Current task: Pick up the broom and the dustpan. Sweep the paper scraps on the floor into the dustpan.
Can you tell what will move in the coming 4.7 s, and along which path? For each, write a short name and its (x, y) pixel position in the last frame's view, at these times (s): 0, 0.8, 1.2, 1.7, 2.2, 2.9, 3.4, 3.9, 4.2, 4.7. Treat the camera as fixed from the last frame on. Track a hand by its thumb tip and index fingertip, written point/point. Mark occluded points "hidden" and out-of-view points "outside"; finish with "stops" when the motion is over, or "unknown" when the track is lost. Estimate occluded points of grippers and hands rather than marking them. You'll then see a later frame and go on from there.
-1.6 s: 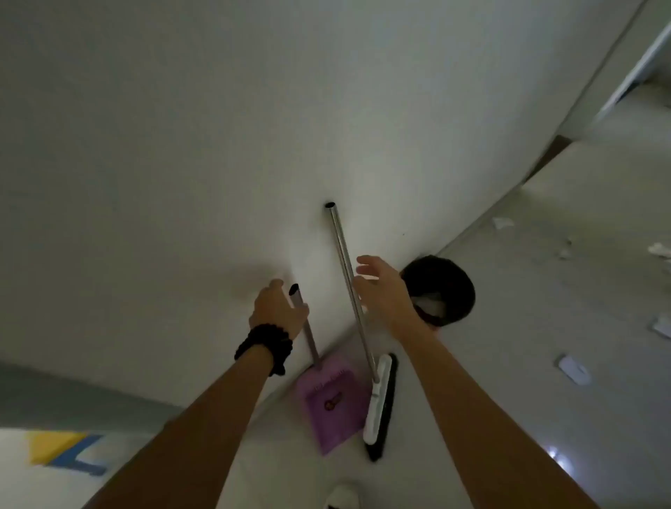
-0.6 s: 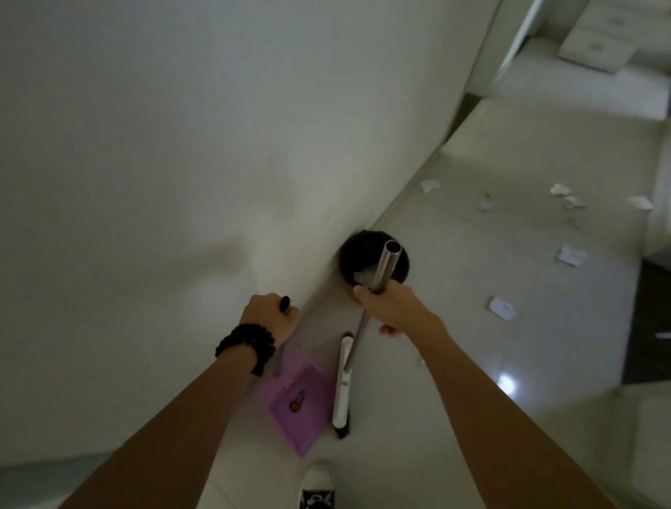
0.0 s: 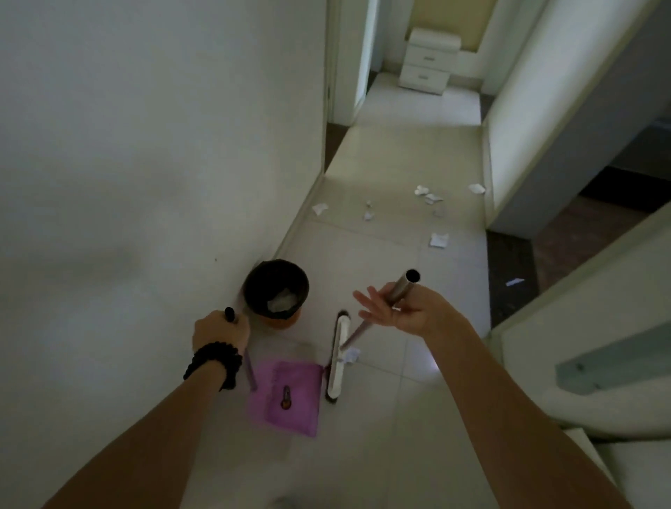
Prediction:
broom with metal handle: (344, 348) (396, 331) (385, 355) (354, 364) (364, 299) (453, 273) (452, 257) (424, 257) (410, 244) (454, 188)
purple dustpan: (286, 396) (316, 366) (328, 376) (327, 375) (332, 372) (382, 302) (400, 256) (388, 249) (391, 244) (416, 208)
white paper scrap: hidden (355, 347) (363, 349) (336, 373) (326, 379) (374, 312) (391, 266) (382, 258) hidden hidden
white paper scrap: (352, 355) (352, 355) (352, 355) (352, 355) (352, 355) (352, 355) (352, 355) (391, 253) (406, 216) (407, 212)
left hand: (233, 316)/(233, 339) (263, 339)/(269, 357) (277, 350)/(277, 365) (288, 356)/(287, 373) (273, 347)/(272, 361) (326, 278)/(328, 293) (361, 232)/(362, 245) (363, 221)/(361, 230) (374, 220)/(370, 229) (388, 185)/(381, 198)
right hand: (377, 304)/(370, 296) (419, 366)/(419, 366) (388, 396)/(387, 402) (383, 370)/(383, 368) (424, 328)/(423, 337) (480, 313)/(481, 320) (478, 282)/(481, 280) (446, 258)/(448, 256) (455, 228)/(464, 224) (505, 181)/(509, 183)

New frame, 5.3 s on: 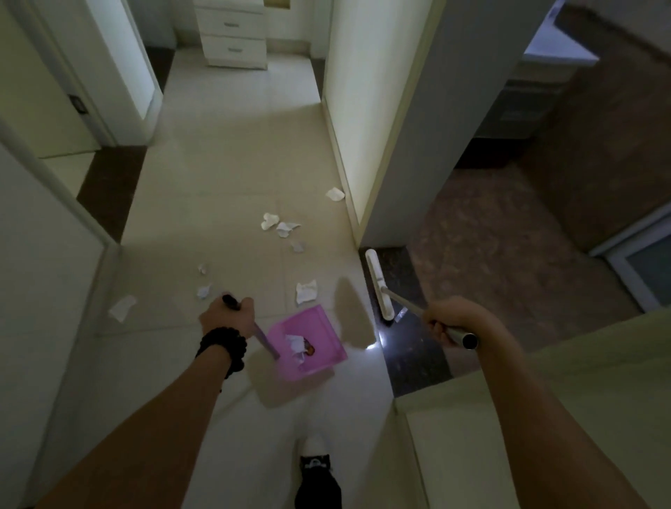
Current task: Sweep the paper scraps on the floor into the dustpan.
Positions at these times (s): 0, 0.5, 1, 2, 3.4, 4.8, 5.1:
broom with metal handle: (384, 289) (435, 262) (400, 280) (340, 238) (290, 276) (212, 227) (192, 217)
purple dustpan: (305, 344) (354, 292) (347, 293) (297, 291) (269, 302) (159, 290) (140, 278)
white paper scrap: (296, 343) (327, 326) (322, 335) (282, 325) hidden hidden hidden
narrow paper strip: (402, 314) (402, 314) (382, 309) (299, 290) (275, 298) hidden hidden
white paper scrap: (306, 292) (306, 292) (306, 292) (306, 292) hidden (153, 280) (135, 269)
left hand: (246, 300)/(248, 320) (331, 253)/(327, 260) (326, 255)/(322, 259) (237, 269)/(236, 286) (225, 286)/(221, 297) (74, 309)/(84, 319) (61, 281)/(70, 291)
right hand: (431, 325)/(431, 325) (454, 295)/(457, 297) (424, 311)/(425, 309) (378, 270)/(382, 273) (325, 321)/(322, 319) (264, 278)/(264, 282) (237, 256)/(242, 263)

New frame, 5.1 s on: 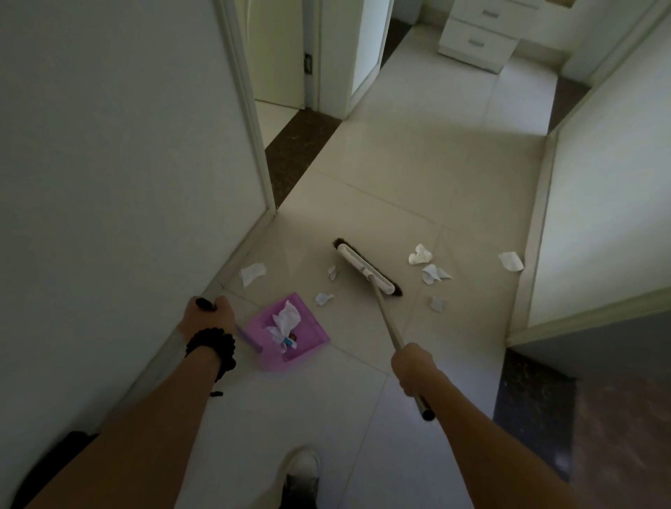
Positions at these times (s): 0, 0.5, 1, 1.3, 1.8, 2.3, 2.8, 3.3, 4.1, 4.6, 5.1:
broom with metal handle: (370, 275) (331, 274) (295, 319) (283, 355) (284, 302) (228, 262) (217, 294) (218, 252) (205, 328) (235, 338) (385, 252)
purple dustpan: (286, 332) (280, 308) (274, 336) (262, 362) (234, 364) (175, 352) (173, 333) (160, 344) (163, 355) (196, 340) (300, 268)
white paper scrap: (286, 317) (275, 281) hidden hidden hidden hidden hidden hidden hidden hidden hidden
white paper scrap: (253, 274) (253, 274) (253, 274) (253, 274) (253, 274) (188, 278) (199, 269) (199, 269) hidden hidden hidden
left hand: (217, 302)/(219, 314) (215, 266)/(216, 274) (233, 300)/(229, 317) (204, 344)/(198, 363) (113, 386)/(123, 403) (84, 352)/(92, 372) (84, 339)/(96, 346) (82, 341)/(96, 360) (88, 338)/(90, 362) (88, 342)/(93, 364) (211, 254)/(219, 272)
right hand: (400, 361)/(399, 366) (347, 353)/(346, 362) (346, 394)/(341, 402) (377, 391)/(380, 393) (363, 341)/(371, 339) (287, 302)/(284, 304) (301, 327)/(293, 328) (286, 286)/(284, 287) (294, 335)/(292, 335) (377, 344)/(364, 333) (529, 310)/(515, 302)

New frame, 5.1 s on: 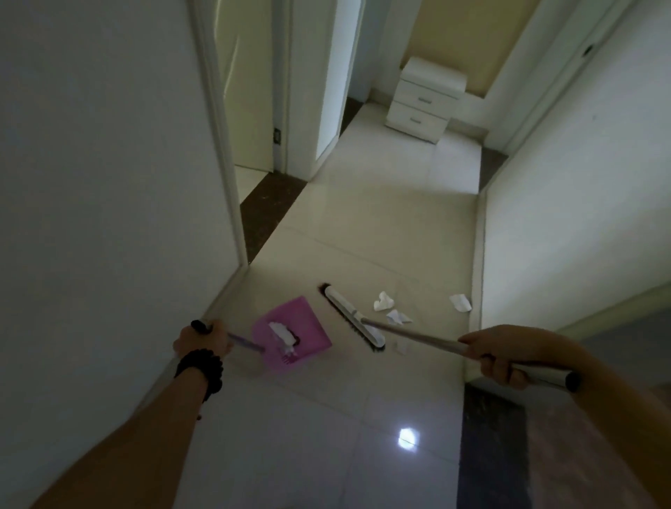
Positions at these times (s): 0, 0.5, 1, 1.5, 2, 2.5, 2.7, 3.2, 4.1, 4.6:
broom with metal handle: (359, 319) (459, 321) (504, 341) (469, 366) (456, 358) (475, 295) (472, 286) (457, 295) (452, 264) (410, 262)
purple dustpan: (290, 334) (378, 347) (406, 352) (415, 357) (408, 347) (405, 320) (403, 316) (425, 305) (399, 290) (367, 285)
small grayish paper scrap: (401, 345) (401, 345) (401, 345) (447, 343) hidden hidden hidden hidden hidden hidden
crumpled white paper scrap: (397, 317) (397, 317) (397, 317) (397, 317) (397, 317) (397, 317) (397, 317) (450, 295) (410, 288) (377, 281)
crumpled white paper scrap: (384, 301) (384, 301) (384, 301) (384, 301) (384, 301) (384, 301) (384, 301) (438, 271) (414, 266) (409, 257)
left hand: (215, 326)/(224, 342) (334, 309)/(333, 325) (377, 310)/(378, 323) (395, 308)/(386, 323) (372, 311)/(373, 324) (369, 285)/(369, 299) (370, 279)/(364, 297) (392, 266)/(395, 279) (351, 256)/(355, 265) (321, 255)/(328, 265)
right hand: (461, 360)/(454, 353) (510, 373)/(521, 373) (499, 400)/(498, 399) (472, 427)/(477, 428) (496, 435)/(484, 428) (488, 356)/(483, 352) (481, 337)/(479, 334) (486, 337)/(484, 336) (462, 301)/(465, 299) (419, 297)/(420, 298)

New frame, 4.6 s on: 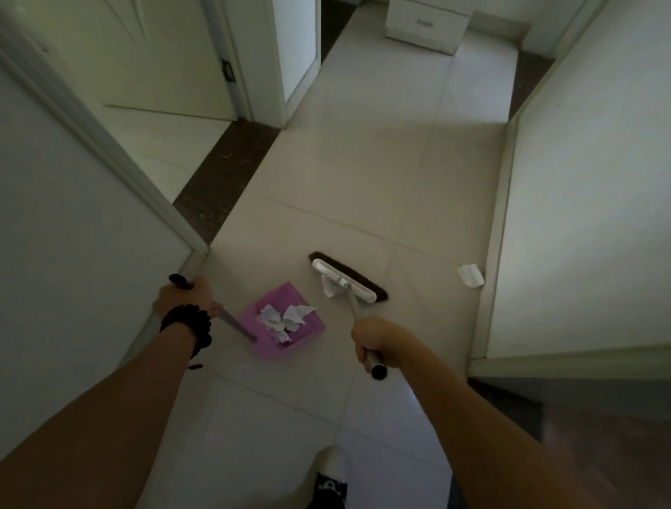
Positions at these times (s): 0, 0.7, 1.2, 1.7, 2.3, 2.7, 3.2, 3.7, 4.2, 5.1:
broom with metal handle: (346, 284) (358, 245) (465, 181) (523, 174) (490, 183) (511, 183) (488, 166) (484, 178) (475, 174) (478, 198)
purple dustpan: (281, 321) (320, 281) (389, 222) (426, 204) (436, 202) (436, 198) (432, 198) (432, 197) (434, 196) (435, 208)
white paper scrap: (471, 275) (471, 275) (471, 275) (471, 275) (471, 275) (471, 275) (471, 275) (471, 275) (454, 289) hidden
left hand: (200, 285)/(208, 302) (253, 257)/(253, 271) (324, 200)/(327, 211) (398, 162)/(394, 176) (422, 152)/(415, 170) (422, 149)/(420, 165) (421, 152)/(412, 171) (424, 150)/(413, 170) (422, 150)/(416, 168) (423, 159)/(420, 170)
right hand: (359, 341)/(355, 349) (419, 278)/(428, 273) (506, 247)/(502, 246) (518, 233)/(515, 231) (487, 239)/(481, 235) (503, 230)/(501, 225) (503, 215)/(508, 207) (499, 232)/(496, 236) (496, 228)/(499, 224) (466, 248)/(474, 242)

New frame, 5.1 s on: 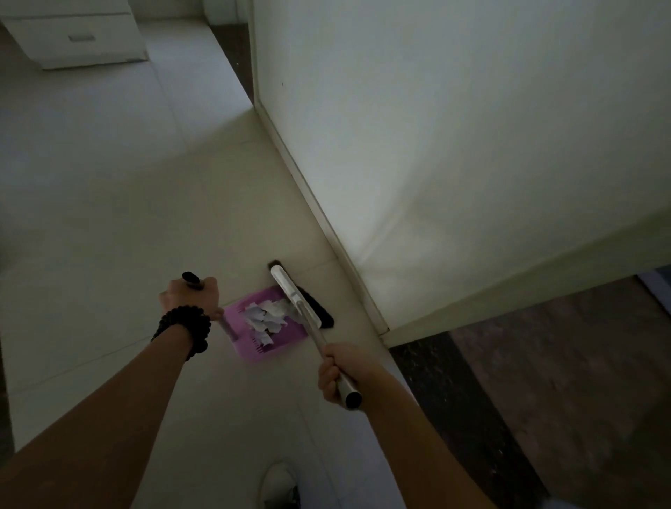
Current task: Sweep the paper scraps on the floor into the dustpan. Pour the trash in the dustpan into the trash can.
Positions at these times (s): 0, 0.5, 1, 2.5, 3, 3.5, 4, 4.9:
broom with metal handle: (297, 299) (276, 337) outside hidden hidden hidden hidden hidden
purple dustpan: (263, 324) (255, 356) (297, 489) hidden hidden hidden hidden hidden
left hand: (207, 285)/(214, 300) (195, 327)/(203, 342) (199, 471)/(213, 488) unknown
right hand: (325, 358)/(329, 359) (320, 375)/(327, 372) outside unknown

